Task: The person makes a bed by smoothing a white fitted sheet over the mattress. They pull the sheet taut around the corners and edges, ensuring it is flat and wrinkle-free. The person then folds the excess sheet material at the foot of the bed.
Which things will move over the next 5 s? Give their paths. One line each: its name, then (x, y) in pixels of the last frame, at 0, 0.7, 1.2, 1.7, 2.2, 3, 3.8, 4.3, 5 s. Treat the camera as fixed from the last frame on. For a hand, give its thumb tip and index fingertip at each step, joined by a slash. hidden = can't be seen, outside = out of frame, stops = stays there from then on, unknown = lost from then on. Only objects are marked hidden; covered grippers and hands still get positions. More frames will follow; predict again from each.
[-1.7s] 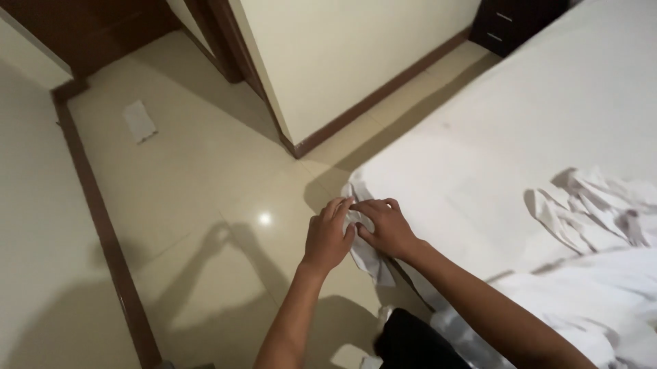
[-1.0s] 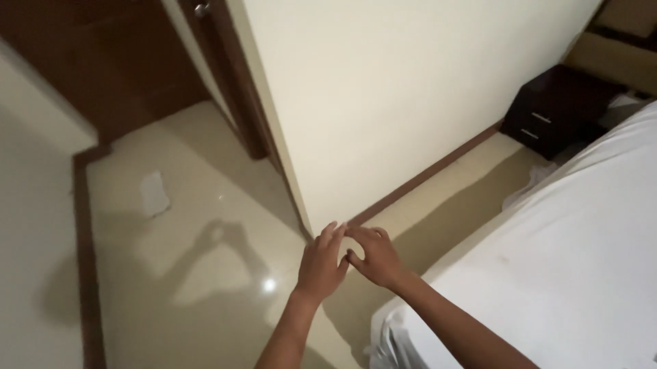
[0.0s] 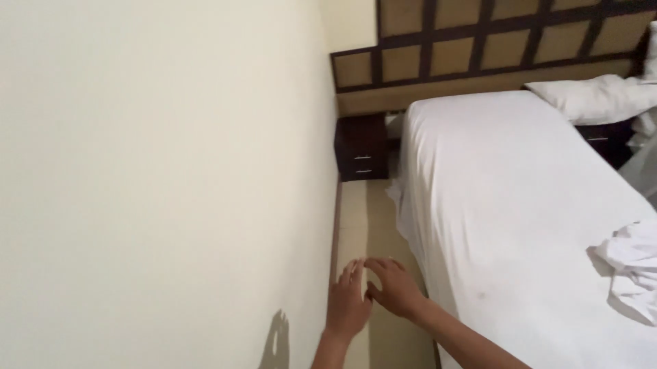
loose white flat sheet: (633, 266) (633, 266) (633, 266) (633, 266) (633, 266) (633, 266) (633, 266) (617, 218) (535, 153)
left hand: (369, 292)/(360, 259) (408, 198)/(417, 171) (434, 174)/(451, 158) (488, 192)/(501, 177) (505, 199)/(516, 186) (499, 206)/(503, 197) (530, 200)/(538, 194) (484, 210)/(476, 214) (439, 139)/(439, 141)
right hand: (369, 287)/(364, 263) (418, 192)/(423, 172) (444, 176)/(456, 163) (491, 213)/(508, 207) (508, 231)/(528, 226) (550, 214)/(584, 213) (535, 223)/(538, 220) (460, 212)/(464, 210) (468, 163)/(485, 156)

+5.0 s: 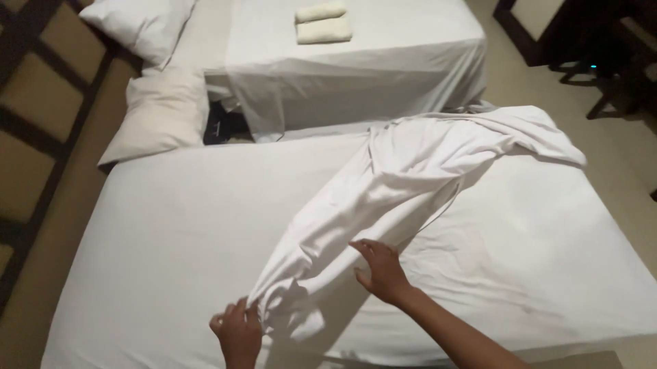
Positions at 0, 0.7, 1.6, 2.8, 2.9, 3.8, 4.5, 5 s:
loose white flat sheet: (395, 179) (328, 206) (396, 208) (522, 273) (511, 291) (391, 278) (330, 302) (220, 357)
left hand: (252, 306)/(252, 303) (266, 327)/(269, 336) (343, 334)/(332, 337) outside outside (354, 353)/(348, 312) (217, 324)/(219, 324) outside
right hand: (358, 272)/(352, 243) (327, 293)/(318, 275) (388, 355)/(406, 353) outside/(420, 358) outside/(380, 361) outside outside (273, 366)/(273, 361)

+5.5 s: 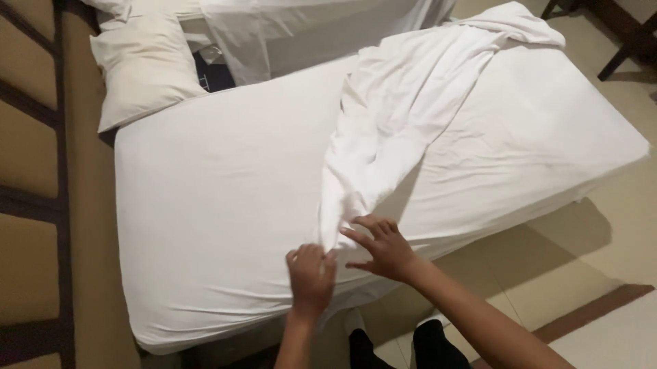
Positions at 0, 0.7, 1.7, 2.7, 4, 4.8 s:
loose white flat sheet: (395, 113) (417, 102) (434, 101) (475, 83) (439, 135) (438, 145)
left hand: (329, 253)/(324, 259) (393, 250)/(371, 205) (401, 209)/(400, 205) (444, 216)/(446, 192) (445, 235)/(438, 219) (442, 236)/(437, 222)
right hand: (349, 260)/(346, 231) (453, 213)/(456, 215) (542, 227)/(549, 215) (502, 248)/(507, 248) (486, 207)/(489, 200) (478, 190)/(479, 177)

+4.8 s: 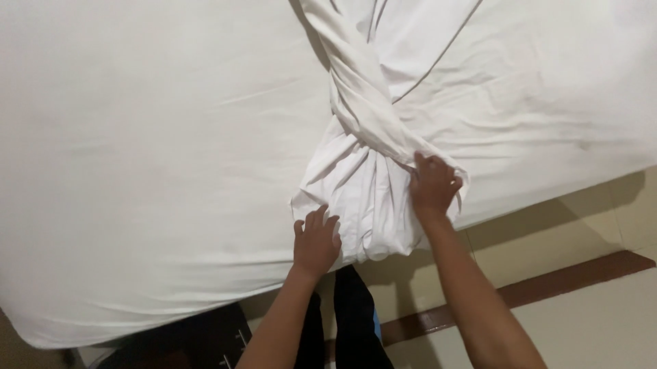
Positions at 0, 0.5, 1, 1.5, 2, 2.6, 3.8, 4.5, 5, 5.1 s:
loose white flat sheet: (370, 97) (369, 92) (336, 109) (174, 172) (153, 152) (215, 109) (88, 122) (71, 126) outside outside
left hand: (337, 237)/(336, 217) (330, 226)/(326, 212) (278, 230)/(280, 229) (32, 321)/(52, 309) outside (158, 264)/(165, 272) outside outside outside outside
right hand: (413, 173)/(418, 155) (365, 244)/(360, 241) (253, 290)/(258, 288) outside (140, 287)/(133, 279) (175, 290)/(165, 289) (52, 264)/(44, 270) (90, 274)/(62, 264) (33, 293)/(8, 282) (9, 297)/outside

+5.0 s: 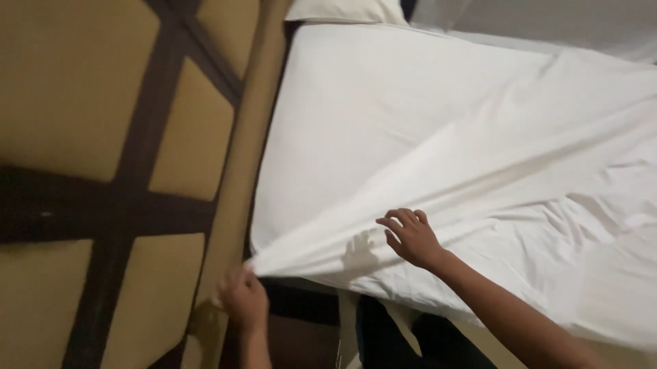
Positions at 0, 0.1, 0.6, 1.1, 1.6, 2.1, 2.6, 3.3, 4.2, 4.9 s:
loose white flat sheet: (503, 174) (508, 181) (488, 178) (496, 167) (501, 171) (491, 164) (448, 173) (468, 132) (468, 132) (450, 131)
left hand: (248, 270)/(246, 270) (272, 292)/(272, 290) (299, 302)/(300, 293) (339, 277)/(337, 277) (294, 302)/(293, 300) (301, 262)/(303, 260) (210, 295)/(210, 291) (331, 227)/(323, 229) (395, 262)/(396, 252) (461, 240)/(455, 216)
right hand: (389, 234)/(379, 220) (370, 230)/(359, 216) (343, 259)/(329, 251) (357, 271)/(356, 262) (377, 241)/(378, 239) (332, 247)/(332, 237) (310, 198)/(309, 196) (365, 220)/(350, 205) (436, 238)/(438, 218) (521, 259)/(535, 248)

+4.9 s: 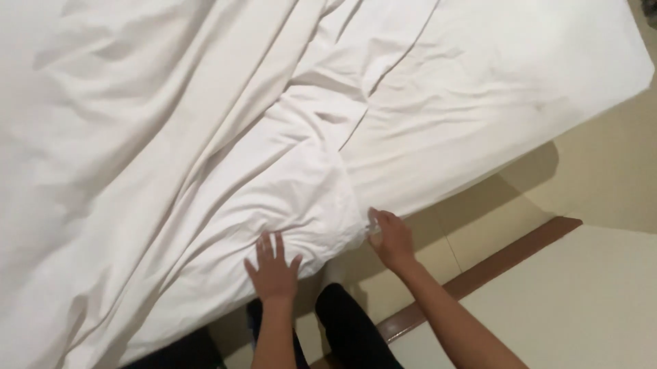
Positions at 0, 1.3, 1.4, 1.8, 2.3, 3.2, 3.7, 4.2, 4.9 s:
loose white flat sheet: (236, 133) (216, 143) (218, 134) (238, 141) (204, 122) (253, 95) (271, 93) (333, 95) (341, 68)
left hand: (300, 256)/(277, 232) (185, 211)/(181, 215) (197, 193)/(184, 190) (285, 165)/(286, 162) (176, 161)/(175, 150) (298, 230)/(295, 222) (261, 323)/(259, 318) (534, 186)/(521, 152) (550, 191)/(556, 175)
right hand: (369, 232)/(373, 210) (329, 180)/(331, 160) (330, 189)/(330, 169) (331, 188)/(331, 167) (336, 196)/(339, 173) (341, 197)/(344, 164) (422, 125)/(420, 121) (537, 165)/(544, 162) (589, 9)/(580, 6)

